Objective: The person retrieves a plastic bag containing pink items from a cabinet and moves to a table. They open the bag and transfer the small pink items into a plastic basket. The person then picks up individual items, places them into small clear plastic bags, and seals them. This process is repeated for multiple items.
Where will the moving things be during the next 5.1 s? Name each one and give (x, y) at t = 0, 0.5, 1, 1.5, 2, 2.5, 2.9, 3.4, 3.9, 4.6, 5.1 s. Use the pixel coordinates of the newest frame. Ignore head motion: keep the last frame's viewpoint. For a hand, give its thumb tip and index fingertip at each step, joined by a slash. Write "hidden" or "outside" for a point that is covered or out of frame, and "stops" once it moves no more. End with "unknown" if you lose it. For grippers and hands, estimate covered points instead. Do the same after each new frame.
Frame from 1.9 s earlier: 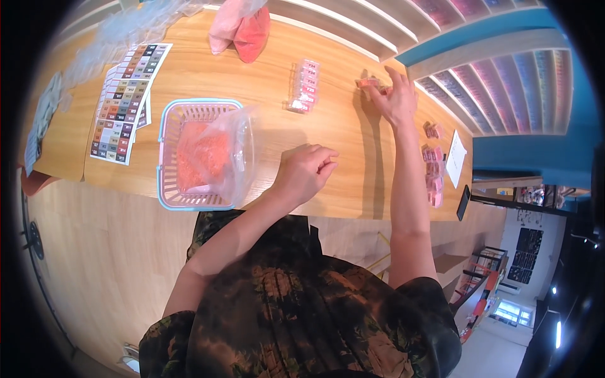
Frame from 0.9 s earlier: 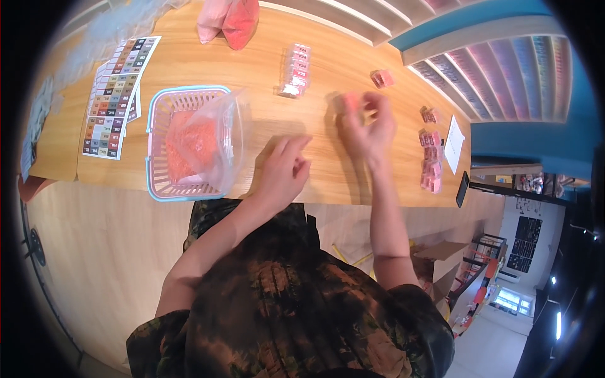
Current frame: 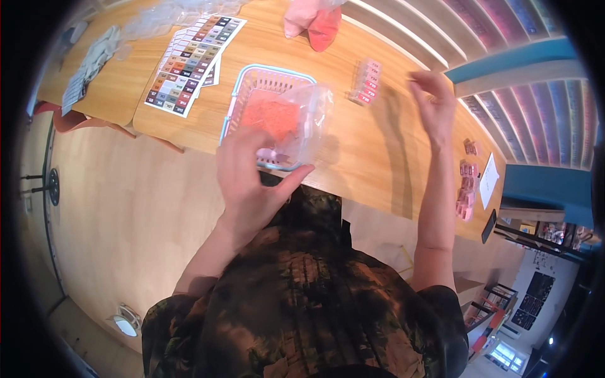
zip bag of orange beads marked F23: (281, 119) (276, 114) (275, 109) (281, 111) (277, 108) (278, 107) (277, 106) (276, 102) (282, 98) (296, 92) (290, 91)
left hand: (297, 164)/(276, 139) (231, 117)/(226, 116) (260, 96)/(240, 77) (286, 59)/(275, 57) (278, 55)/(266, 54) (263, 66)/(255, 65) (263, 66)/(254, 69) (253, 69)/(247, 72) (260, 71)/(255, 72) (318, 31)/(311, 34) (321, 38)/(315, 40)
right hand: (413, 86)/(418, 75) (315, 65)/(311, 60) (298, 56)/(296, 55) (295, 54)/(293, 55) (294, 50)/(291, 52) (281, 59)/(277, 56) (281, 59)/(277, 56) (285, 57)/(282, 53) (304, 71)/(294, 39) (274, 109)/(266, 68) (258, 102)/(254, 78)

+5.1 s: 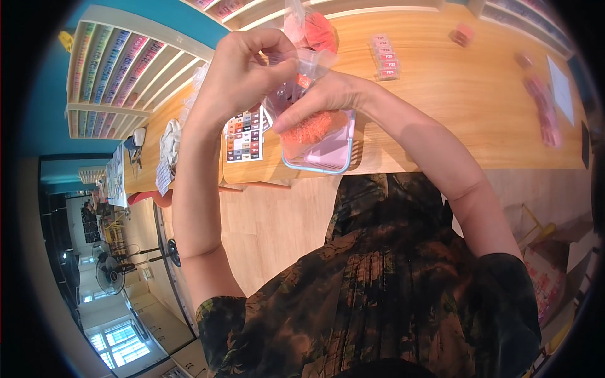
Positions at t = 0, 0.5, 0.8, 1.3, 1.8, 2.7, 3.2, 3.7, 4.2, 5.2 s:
zip bag of orange beads marked F23: (304, 109) (307, 114) (305, 119) (307, 118) (307, 119) (310, 116) (321, 112) (404, 86) (442, 87) outside
left hand: (290, 62)/(289, 66) (296, 64)/(295, 65) (293, 72)/(291, 73) (263, 68)/(266, 71) (277, 83)/(274, 84) (268, 95)/(266, 92) (282, 84)/(280, 84) (330, 48)/(318, 15) (450, 122)/(440, 100) (335, 61)/(324, 51)
right hand: (279, 131)/(273, 115) (264, 125)/(258, 116) (263, 121)/(262, 120) (274, 113)/(272, 114) (274, 113)/(265, 104) (277, 107)/(266, 101) (299, 107)/(286, 87) (445, 24)/(419, 37) (481, 91)/(466, 72) (435, 5)/(431, 1)

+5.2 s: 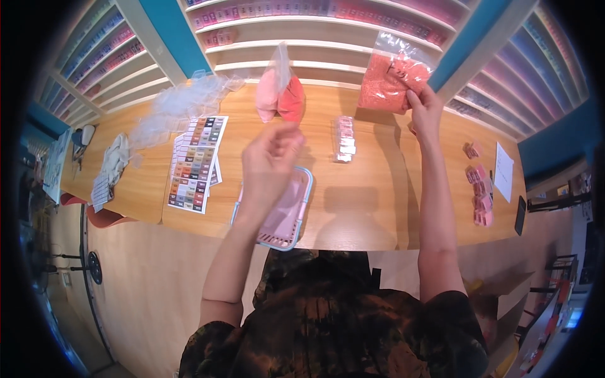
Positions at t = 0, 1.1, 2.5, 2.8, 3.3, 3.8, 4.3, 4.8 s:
zip bag of orange beads marked F23: (394, 77) (380, 91) stops
zip bag of pale pink beads marked F24: (268, 93) (261, 151) (273, 187) (277, 190) (274, 184) (272, 175) stops
pink plastic basket with blue rim: (279, 208) (271, 207) (276, 186) stops
small clear hinged box labeled F24: (345, 133) (345, 133) (345, 133) (345, 133) (345, 133) (348, 132) (379, 188) (365, 207)
small clear hinged box labeled F24: (345, 127) (345, 127) (345, 127) (345, 127) (345, 127) (347, 126) (383, 183) (371, 199)
small clear hinged box labeled F24: (345, 120) (345, 120) (345, 120) (345, 120) (345, 120) (347, 120) (387, 176) (378, 186)
left hand: (304, 141)/(296, 125) (207, 119)/(220, 111) (273, 169)/(269, 172) (273, 165)/(275, 179) (235, 151)/(226, 167) (229, 166)/(229, 175) (320, 235)/(312, 232) (362, 216)/(357, 200)
right hand: (410, 95)/(408, 90) (301, 169)/(304, 165) (277, 156)/(276, 166) (281, 165)/(277, 177) (306, 178)/(304, 191) (354, 134)/(336, 123) (395, 190)/(378, 175) (384, 214)/(384, 200)

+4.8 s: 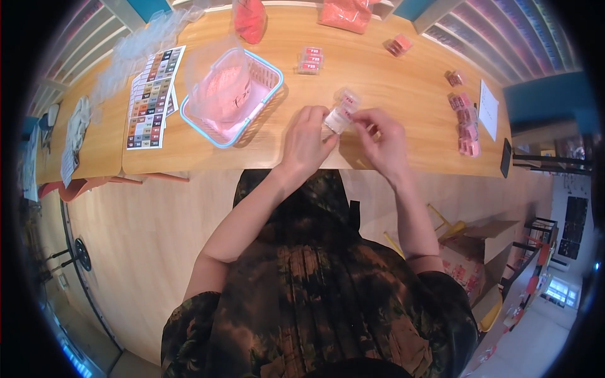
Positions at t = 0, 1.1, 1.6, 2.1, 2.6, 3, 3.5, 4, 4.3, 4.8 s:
zip bag of pale pink beads marked F24: (221, 85) (221, 85) (221, 85) (221, 85) (224, 90) (225, 92) (234, 93) stops
small clear hinged box labeled F24: (335, 122) (328, 133) (328, 140) (323, 141) (212, 61) (225, 83) (252, 79) (245, 77) (244, 78) (271, 66)
small clear hinged box labeled F24: (341, 112) (355, 104) stops
small clear hinged box labeled F24: (348, 98) (351, 82) stops
left hand: (332, 134)/(325, 115) (326, 145)/(327, 122) (328, 150)/(329, 124) (320, 160)/(312, 120) (224, 128)/(204, 121) (226, 118)/(217, 112) (232, 115)/(222, 110) (231, 115)/(223, 111) (230, 115)/(223, 111) (236, 127)/(220, 114)
right hand: (357, 129)/(356, 113) (333, 133)/(328, 138) (345, 131)/(336, 137) (345, 134)/(341, 136) (242, 54)/(243, 51) (236, 79)/(236, 74) (249, 74)/(260, 76) (256, 65)/(264, 67) (254, 64)/(268, 67) (286, 55)/(292, 61)

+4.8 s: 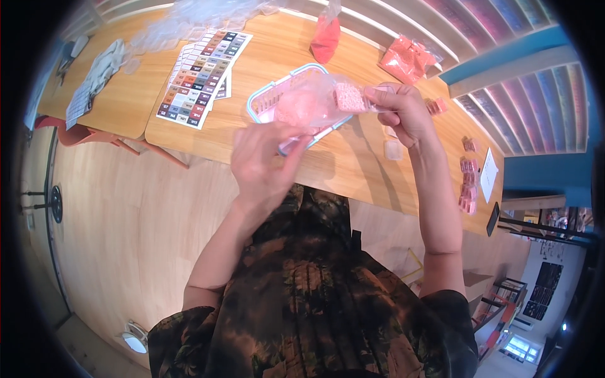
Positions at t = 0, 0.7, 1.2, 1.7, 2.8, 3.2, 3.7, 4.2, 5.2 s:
small clear hinged box labeled F24: (352, 97) (368, 154) (379, 168) (437, 141) (437, 123) stops
small clear hinged box labeled F24: (392, 149) (392, 149) (392, 149) (392, 149) (373, 172) (372, 184) (387, 175) (376, 118) (322, 103)
left hand: (306, 141)/(298, 124) (369, 169)/(363, 143) (373, 177)/(376, 153) (368, 166)/(367, 143) (369, 186)/(373, 158) (365, 194)/(378, 169) (379, 193)/(383, 160) (344, 177)/(338, 157) (294, 132)/(285, 117)
right hand: (367, 92)/(368, 99) (369, 168)/(379, 154) (374, 176)/(382, 170) (433, 139)/(439, 139) (384, 171)/(382, 174) (374, 182)/(378, 182) (403, 180)/(398, 178) (395, 115)/(393, 116) (326, 98)/(331, 103)

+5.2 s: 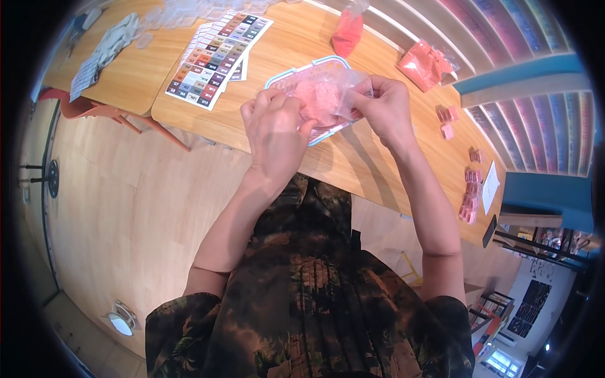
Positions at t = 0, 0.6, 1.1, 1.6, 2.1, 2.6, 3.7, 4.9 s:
small clear hinged box labeled F24: (342, 97) (341, 94) (341, 94) (368, 105) (384, 151) (389, 164) (391, 172) (395, 170)
left hand: (310, 123)/(304, 106) (310, 123)/(303, 106) (311, 124)/(303, 107) (341, 158)/(331, 130) (381, 166)/(374, 135) (384, 170)/(393, 153) (385, 174)/(389, 166) (387, 173)/(391, 163)
right hand: (347, 93)/(351, 98) (349, 88)/(354, 94) (348, 87)/(352, 93) (386, 100)/(384, 106) (399, 154)/(397, 142) (388, 173)/(387, 156) (388, 178)/(388, 165) (393, 177)/(397, 165)

